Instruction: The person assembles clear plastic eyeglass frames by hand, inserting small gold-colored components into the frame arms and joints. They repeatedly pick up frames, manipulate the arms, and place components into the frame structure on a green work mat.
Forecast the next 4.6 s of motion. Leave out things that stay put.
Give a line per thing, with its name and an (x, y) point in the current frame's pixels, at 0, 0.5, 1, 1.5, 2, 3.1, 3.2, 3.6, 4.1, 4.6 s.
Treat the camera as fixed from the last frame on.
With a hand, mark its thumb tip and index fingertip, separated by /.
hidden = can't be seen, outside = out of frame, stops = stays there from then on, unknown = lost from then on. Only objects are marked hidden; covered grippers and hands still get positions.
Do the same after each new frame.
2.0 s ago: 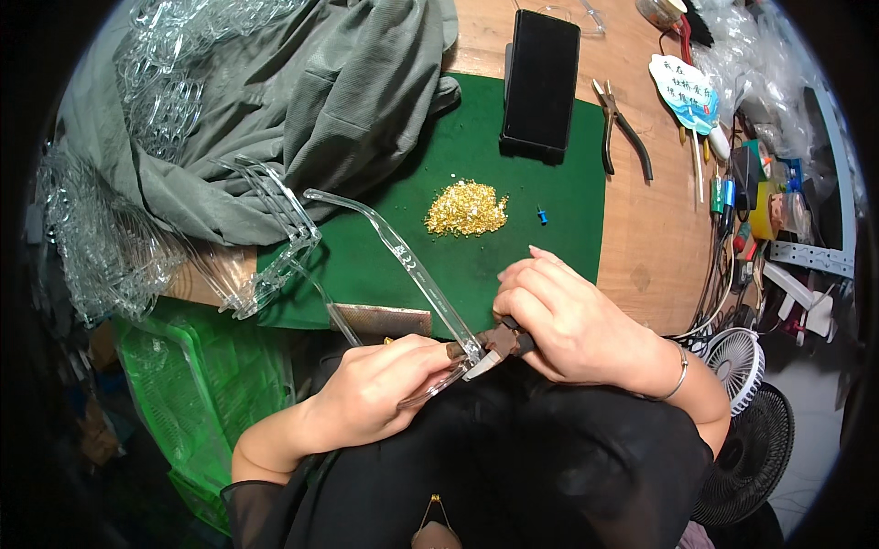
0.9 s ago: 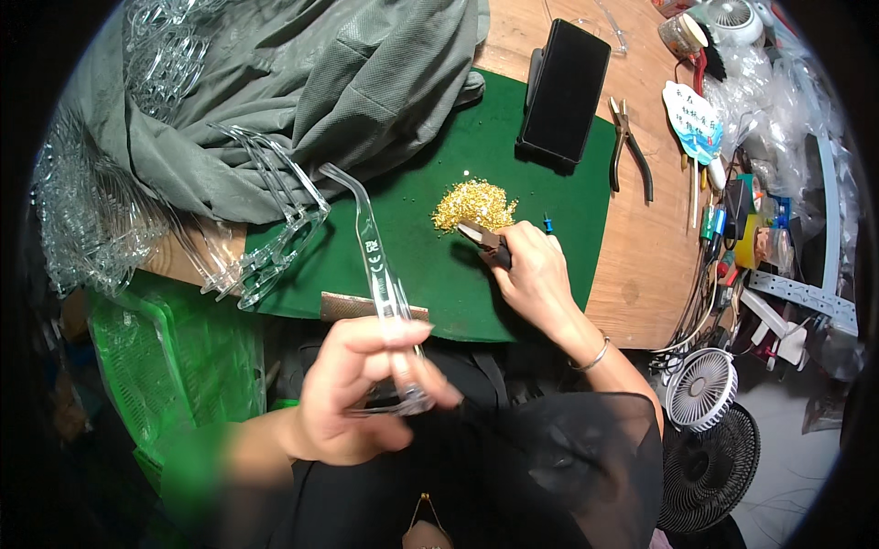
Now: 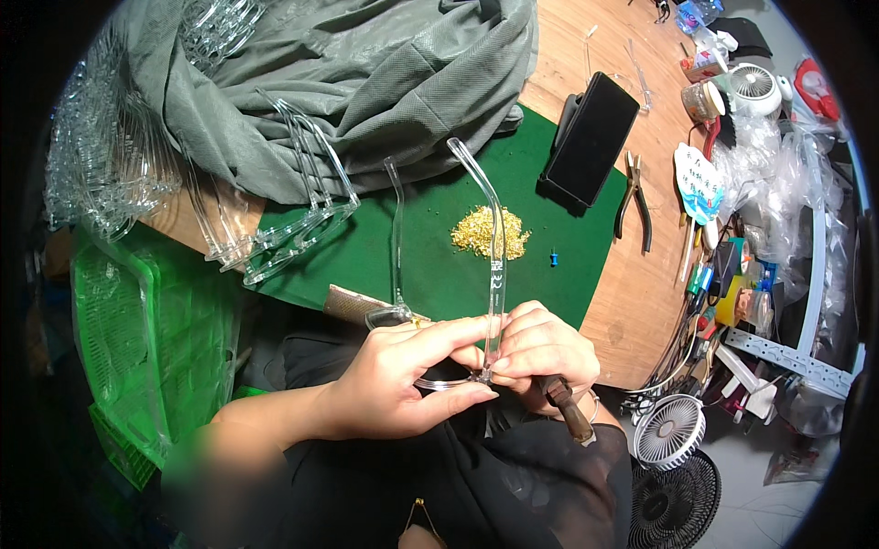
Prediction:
clear plastic eyeglass frame: (496, 291) (506, 299) (510, 300) (509, 302) (513, 304) (509, 306) stops
rusty pliers with padded jaws: (558, 393) (559, 390) (561, 386) (554, 408) (563, 399) (542, 403) (543, 409) (555, 409) (551, 409) (556, 401)
left hand: (479, 396)/(492, 316) (482, 404)/(496, 325) (482, 406)/(498, 327) (484, 406)/(499, 329) (483, 410)/(503, 337) (476, 408)/(495, 332) stops
right hand: (484, 381)/(495, 366) (487, 388)/(496, 371) (482, 384)/(499, 370) (487, 392)/(497, 374) (486, 399)/(500, 377) (479, 395)/(492, 377) stops

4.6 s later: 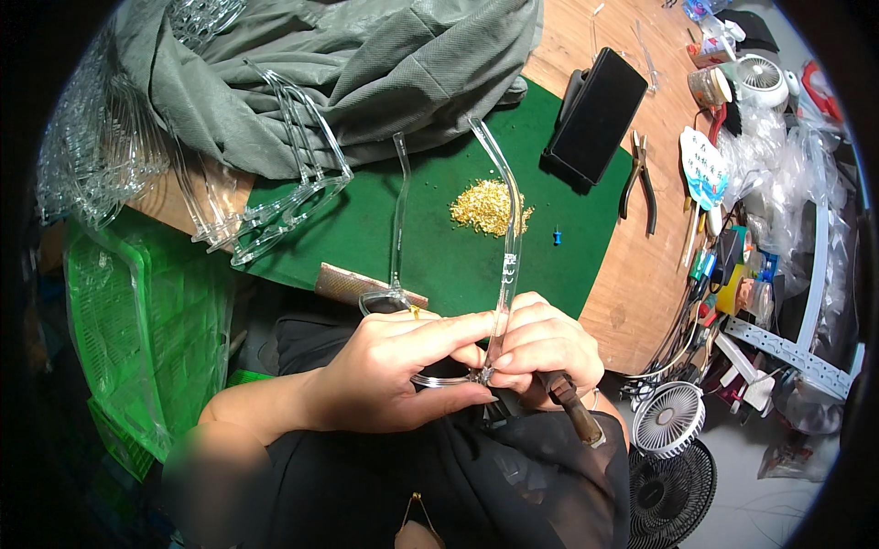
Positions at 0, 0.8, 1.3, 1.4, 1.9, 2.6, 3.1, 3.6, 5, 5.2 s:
clear plastic eyeglass frame: (507, 287) (509, 291) (508, 303) (509, 305) (417, 313) (437, 273) (490, 266) (516, 281) (521, 288) (523, 288)
rusty pliers with padded jaws: (562, 390) (568, 390) (513, 363) (510, 368) (495, 375) (497, 239) (538, 261) (571, 391) stops
left hand: (475, 397)/(497, 313) (475, 403)/(499, 318) (462, 405)/(494, 335) (462, 405)/(494, 338) (451, 391)/(477, 350) (436, 384)/(450, 298) (472, 377)/(489, 291) (491, 392)/(508, 311) (488, 402)/(506, 319) (484, 406)/(504, 322)
right hand: (481, 382)/(496, 360) (493, 394)/(509, 354) (505, 367)/(506, 341) (502, 369)/(502, 342) (494, 371)/(504, 355) (497, 254)/(502, 237) (508, 271)/(513, 258) (495, 365)/(509, 352) (485, 380)/(504, 358) (484, 381)/(504, 359)

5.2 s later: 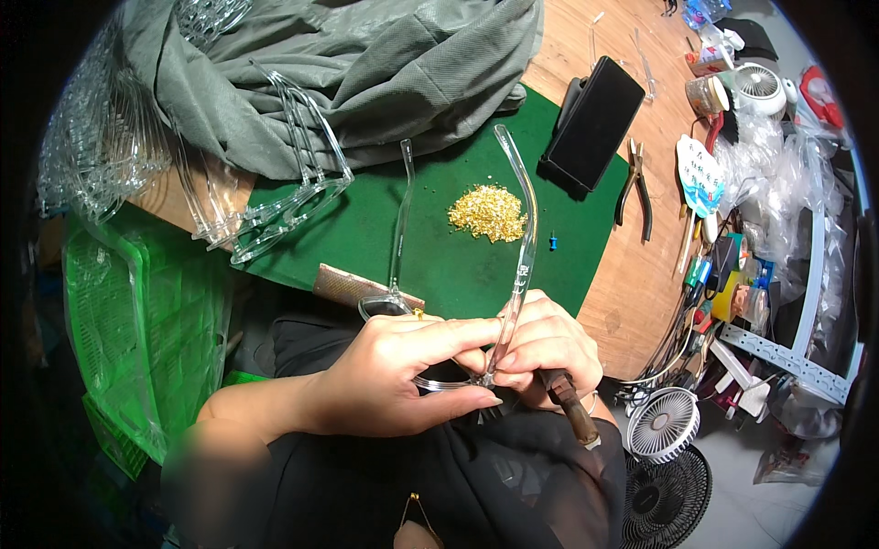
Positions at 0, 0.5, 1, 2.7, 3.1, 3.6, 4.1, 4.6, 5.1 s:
clear plastic eyeglass frame: (518, 291) (510, 299) (518, 320) (497, 277) (501, 269) (494, 270) (483, 263) (488, 267) (520, 280)
rusty pliers with padded jaws: (562, 390) (558, 370) (500, 374) (508, 361) (511, 361) (538, 302) (527, 265) (519, 349) (524, 380)
left hand: (479, 406)/(499, 324) (468, 406)/(500, 335) (450, 398)/(484, 352) (468, 326)/(515, 285) (474, 310)/(514, 262) (477, 334)/(501, 266) (476, 332)/(487, 258) (481, 348)/(495, 265) (492, 323)/(530, 285)
right hand: (479, 382)/(499, 360) (518, 353)/(526, 334) (496, 372)/(504, 350) (495, 381)/(479, 409) (500, 392)/(464, 401) (506, 305)/(491, 297) (506, 272)/(500, 260) (499, 362)/(494, 371) (510, 407)/(482, 413)

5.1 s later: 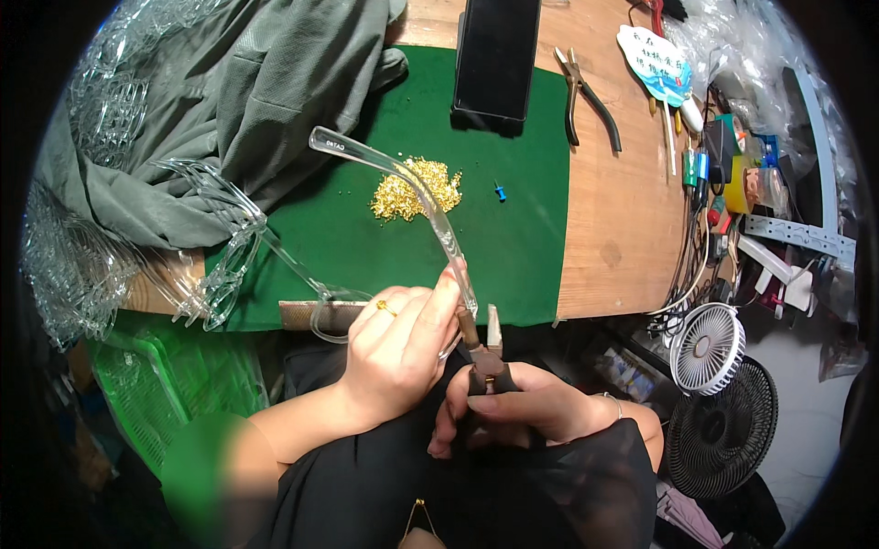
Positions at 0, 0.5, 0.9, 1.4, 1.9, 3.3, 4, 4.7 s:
clear plastic eyeglass frame: (452, 255) (447, 270) (391, 296) (381, 266) (377, 273) (439, 276) (441, 284) (431, 295)
rusty pliers with padded jaws: (488, 365) (466, 355) (455, 346) (522, 288) (469, 234) (516, 372) (517, 362) (472, 355)
left hand: (444, 310)/(456, 259) (430, 324)/(446, 277) (422, 310)/(438, 273) (436, 331)/(402, 246) (428, 367)/(398, 280) (440, 398)/(431, 313) (438, 400)/(433, 319) (426, 403)/(426, 328)
right hand: (474, 400)/(450, 411) (451, 382)/(450, 412) (439, 351)/(447, 403) (489, 321)/(483, 315) (476, 242)/(474, 225) (435, 380)/(438, 359) (429, 381)/(438, 360) (457, 377)/(458, 350)

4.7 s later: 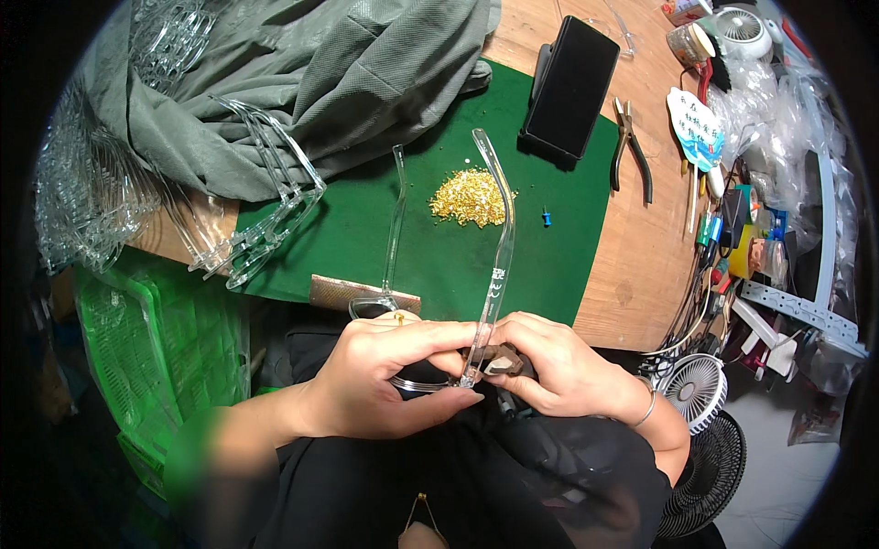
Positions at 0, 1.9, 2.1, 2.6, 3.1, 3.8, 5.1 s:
clear plastic eyeglass frame: (493, 296) (446, 247) (424, 268) (458, 257) (451, 262) (432, 254) (402, 288)
rusty pliers with padded jaws: (505, 360) (536, 362) (485, 379) (468, 352) (466, 338) (540, 324) (503, 338)
left hand: (463, 397)/(488, 326) (454, 325)/(476, 277) (452, 335)/(476, 295) (434, 319)/(462, 265) (422, 303)/(453, 253) (469, 349)/(455, 247) (454, 367)/(487, 314)
right hand: (487, 379)/(493, 353) (495, 384)/(494, 386) (469, 410)/(447, 439) (455, 377)/(436, 410) (444, 340)/(452, 396) (499, 354)/(496, 350) (494, 331)/(500, 306)

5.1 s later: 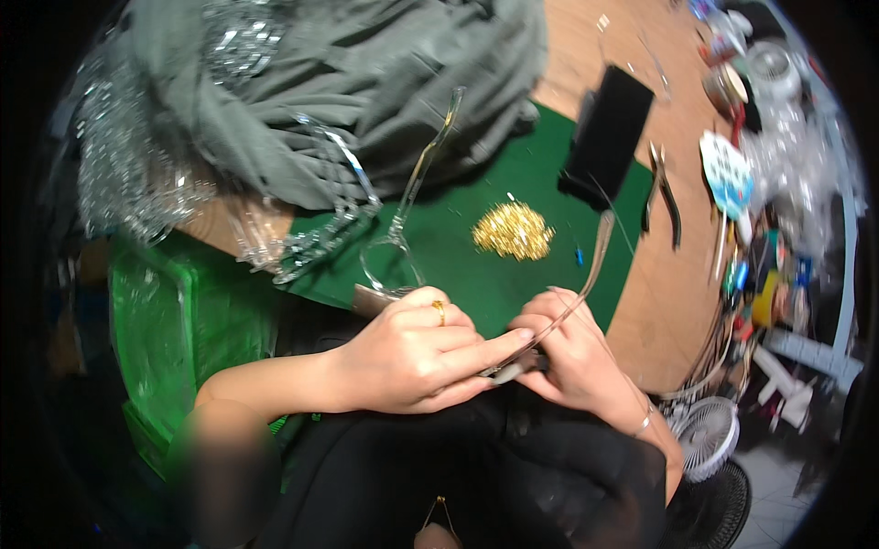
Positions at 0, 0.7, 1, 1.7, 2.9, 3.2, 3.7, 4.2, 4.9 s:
clear plastic eyeglass frame: (442, 302) (334, 209) (340, 232) stops
rusty pliers with padded jaws: (526, 361) (571, 294) (602, 283) (554, 318) (547, 271) (529, 274) (593, 306) (574, 391) (576, 384)
clear plastic eyeglass frame: hidden hidden hidden hidden (435, 266) (410, 275) (452, 304) (470, 313) (461, 317)
left hand: (479, 380)/(515, 333) (370, 239)/(357, 227) (374, 245)/(350, 203) outside (459, 404)/(482, 303) (465, 380)/(469, 287) (489, 392)/(490, 279) (494, 401)/(509, 294) (488, 420)/(513, 311)
right hand: (519, 354)/(527, 331) (540, 299)/(544, 288) (569, 283)/(570, 279) (536, 299)/(543, 300) (545, 289)/(548, 272) (527, 283)/(534, 270) (545, 304)/(553, 301) (495, 366)/(510, 346) (498, 378)/(508, 364)

